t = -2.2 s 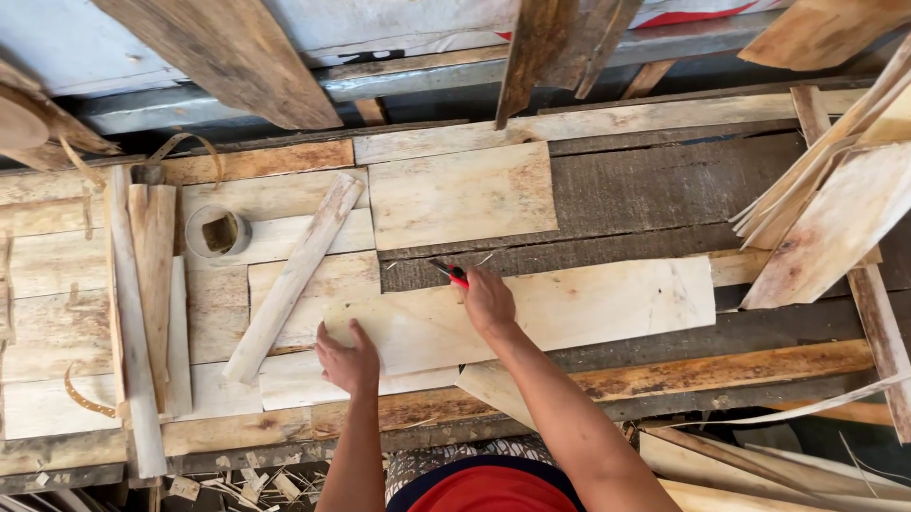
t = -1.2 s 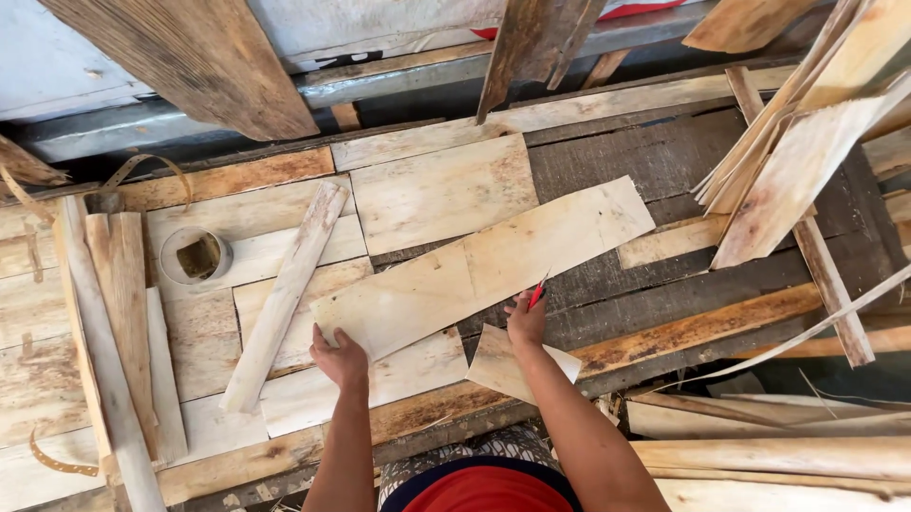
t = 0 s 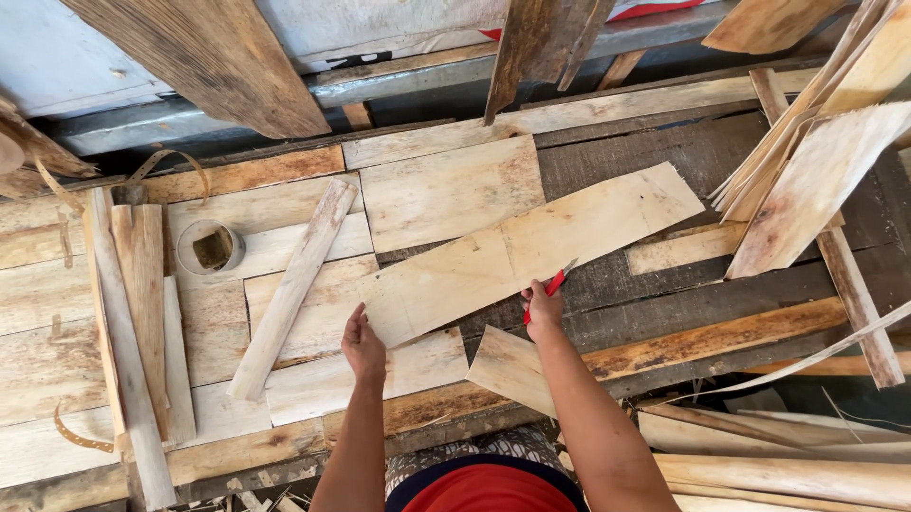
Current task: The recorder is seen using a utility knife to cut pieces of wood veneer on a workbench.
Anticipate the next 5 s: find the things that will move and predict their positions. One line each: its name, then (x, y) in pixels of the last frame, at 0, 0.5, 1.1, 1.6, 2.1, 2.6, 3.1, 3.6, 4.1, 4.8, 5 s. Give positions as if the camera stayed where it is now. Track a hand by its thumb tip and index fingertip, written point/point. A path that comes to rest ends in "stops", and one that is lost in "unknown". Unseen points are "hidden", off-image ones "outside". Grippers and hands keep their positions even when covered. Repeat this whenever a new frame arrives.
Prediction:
red utility knife: (552, 284) (563, 256) (536, 269) (517, 262) (547, 256) (575, 232) (570, 225) (575, 224) (555, 166) (539, 127) (539, 125)
long wide pale veneer sheet: (527, 249) (543, 225) (502, 197) (495, 202) (533, 201) (593, 163) (605, 151) (607, 144) (603, 129) (601, 114) (601, 114)
left hand: (364, 321)/(363, 304) (383, 314)/(381, 296) (360, 274)/(375, 285) (358, 281)/(363, 276) (388, 263)/(386, 256) (424, 241)/(415, 234) (428, 241)/(413, 226) (429, 234)/(411, 223) (453, 182)/(433, 162) (452, 144)/(428, 123) (453, 144)/(429, 123)
right hand: (532, 279)/(537, 281) (547, 242)/(546, 248) (522, 264)/(520, 259) (498, 257)/(497, 255) (522, 251)/(529, 252) (552, 227)/(559, 227) (548, 222)/(555, 224) (557, 224)/(555, 234) (543, 175)/(550, 171) (536, 137)/(548, 116) (539, 137)/(549, 117)

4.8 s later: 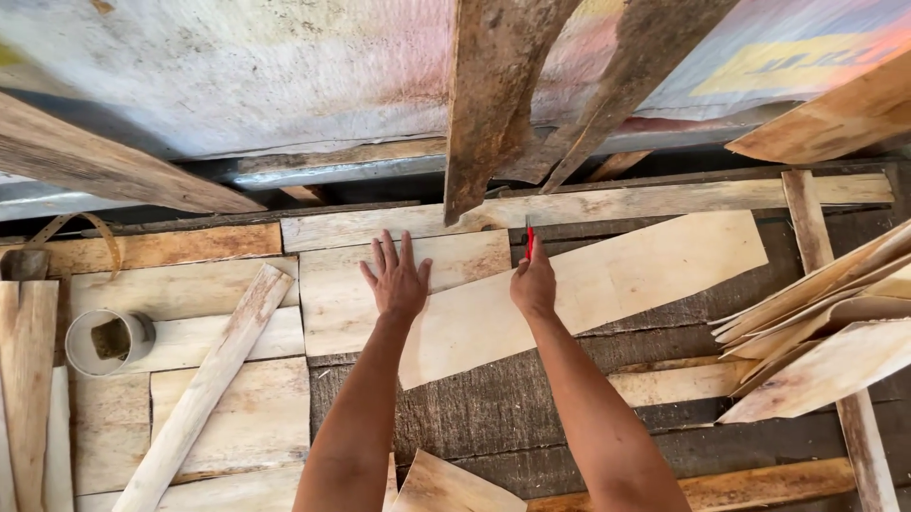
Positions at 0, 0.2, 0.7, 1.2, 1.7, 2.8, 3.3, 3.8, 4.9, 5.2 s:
red utility knife: (530, 245) (530, 243) (554, 254) (595, 285) (620, 306) (674, 259) (668, 237) (665, 234) (649, 216) (634, 208)
long wide pale veneer sheet: (587, 287) (587, 287) (587, 287) (587, 287) (587, 287) (625, 302) (615, 299) (598, 318) (590, 321) (590, 321)
left hand: (429, 259)/(405, 231) (431, 259)/(406, 231) (434, 259)/(409, 230) (438, 259)/(412, 229) (498, 287)/(471, 250) (577, 264)/(567, 271) (581, 265)/(574, 271) (570, 285)/(559, 283) (621, 242)/(612, 207) (617, 245)/(610, 207)
right hand: (525, 257)/(541, 234) (528, 257)/(542, 234) (549, 270)/(565, 246) (591, 303)/(605, 277) (615, 322)/(630, 298) (673, 276)/(686, 247) (665, 251)/(678, 226) (662, 246)/(673, 225) (648, 232)/(659, 201) (635, 228)/(645, 195)

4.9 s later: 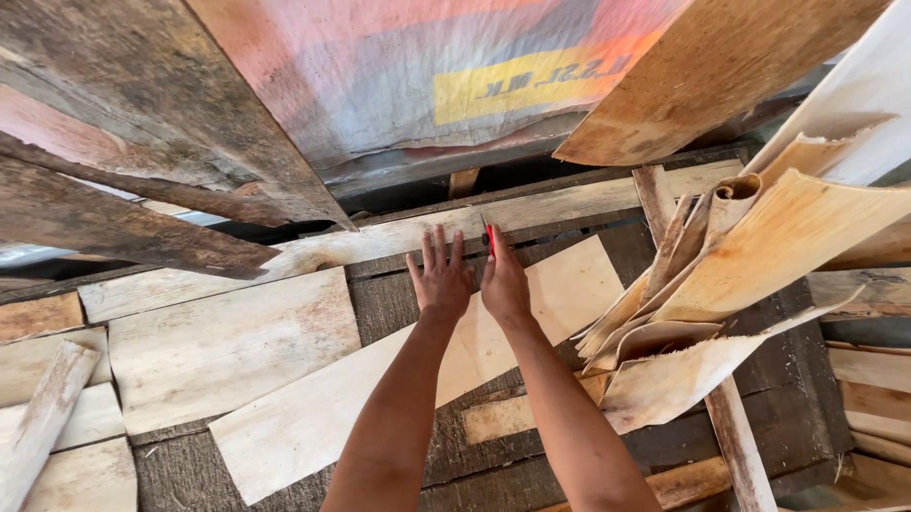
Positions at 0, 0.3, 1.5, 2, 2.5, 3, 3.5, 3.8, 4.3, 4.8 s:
red utility knife: (490, 239) (478, 230) (474, 225) (473, 226) (470, 225) (472, 232) (480, 250) (479, 240) (472, 226) (471, 225)
right hand: (490, 256)/(498, 222) (482, 252)/(487, 215) (474, 258)/(483, 216) (477, 255)/(484, 215) (474, 250)/(479, 210) (475, 259)/(482, 220) (481, 283)/(487, 244) (482, 272)/(488, 233) (477, 251)/(481, 213) (477, 249)/(481, 211)

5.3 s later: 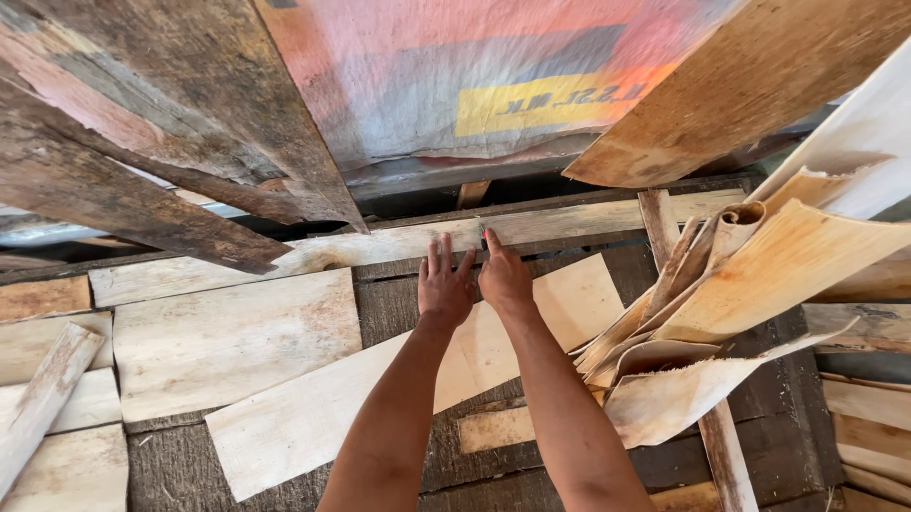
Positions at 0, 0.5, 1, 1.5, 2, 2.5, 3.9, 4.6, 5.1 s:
red utility knife: (484, 238) (492, 260) (486, 242) (486, 238) (484, 245) (497, 263) (493, 272) (485, 233) (486, 243)
right hand: (488, 260)/(493, 227) (494, 292)/(502, 252) (491, 264)/(495, 229) (490, 262)/(496, 227) (486, 266)/(495, 230) (497, 292)/(506, 253) (497, 300)/(503, 262) (487, 256)/(494, 219) (486, 272)/(496, 236)

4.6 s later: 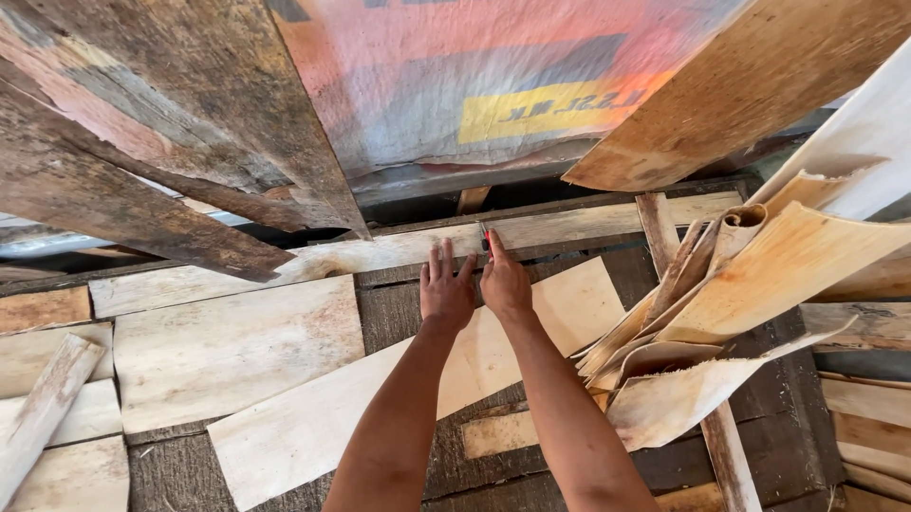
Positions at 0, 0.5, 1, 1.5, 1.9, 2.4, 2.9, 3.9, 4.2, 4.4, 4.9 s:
red utility knife: (487, 240) (488, 250) (519, 280) (537, 248) (529, 289) (535, 329) (509, 378) (442, 501) (449, 499) (448, 483) (457, 496)
narrow pale veneer strip: (608, 220) (608, 220) (608, 220) (606, 218) (586, 246) (539, 296) (458, 400) outside outside outside outside
left hand: (472, 283)/(472, 251) (473, 285)/(473, 251) (468, 284)/(473, 250) (465, 281)/(470, 248) (453, 274)/(459, 249) (428, 337)/(436, 343) (352, 479)/(362, 477) outside outside outside outside
right hand: (489, 263)/(496, 226) (489, 278)/(498, 243) (507, 288)/(521, 271) (509, 245)/(523, 240) (503, 289)/(513, 294) (506, 337)/(512, 331) (480, 383)/(492, 381) outside/(452, 504) outside (450, 506)/(464, 506) outside/(474, 501)

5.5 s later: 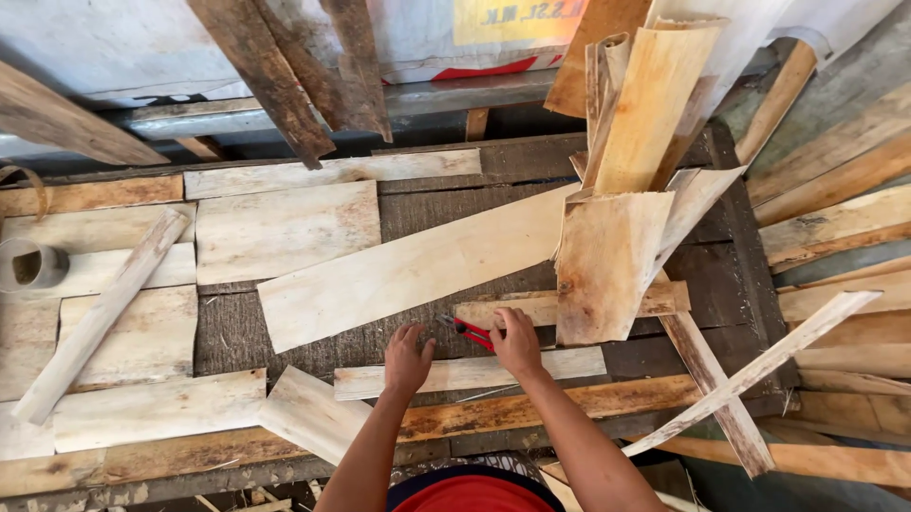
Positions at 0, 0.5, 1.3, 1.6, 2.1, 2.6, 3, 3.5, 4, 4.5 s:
red utility knife: (474, 333) (465, 336) (426, 328) (418, 322) (439, 308) (425, 311) (410, 326) (399, 350) (427, 376) (433, 364)
long wide pale veneer sheet: (420, 266) (420, 266) (414, 272) (416, 272) (377, 284) (353, 305) (335, 322) (316, 335) stops
narrow pale veneer strip: (471, 373) (471, 373) (471, 373) (471, 373) (471, 373) (471, 373) (471, 373) (471, 373) (495, 371) (496, 370)
left hand: (431, 341)/(422, 328) (421, 345)/(417, 341) (280, 343)/(239, 340) (259, 327)/(264, 338) (189, 343)/(197, 345) (149, 364)/(158, 369) (201, 337)/(182, 329) (331, 344)/(328, 333) (372, 405)/(377, 371) (376, 373)/(371, 376)
right hand: (491, 328)/(496, 314) (484, 339)/(491, 322) (429, 340)/(439, 329) (409, 333)/(424, 336) (418, 316)/(421, 322) (413, 305)/(411, 299) (391, 331)/(391, 324) (392, 359)/(393, 357) (434, 395)/(436, 367) (443, 379)/(446, 364)

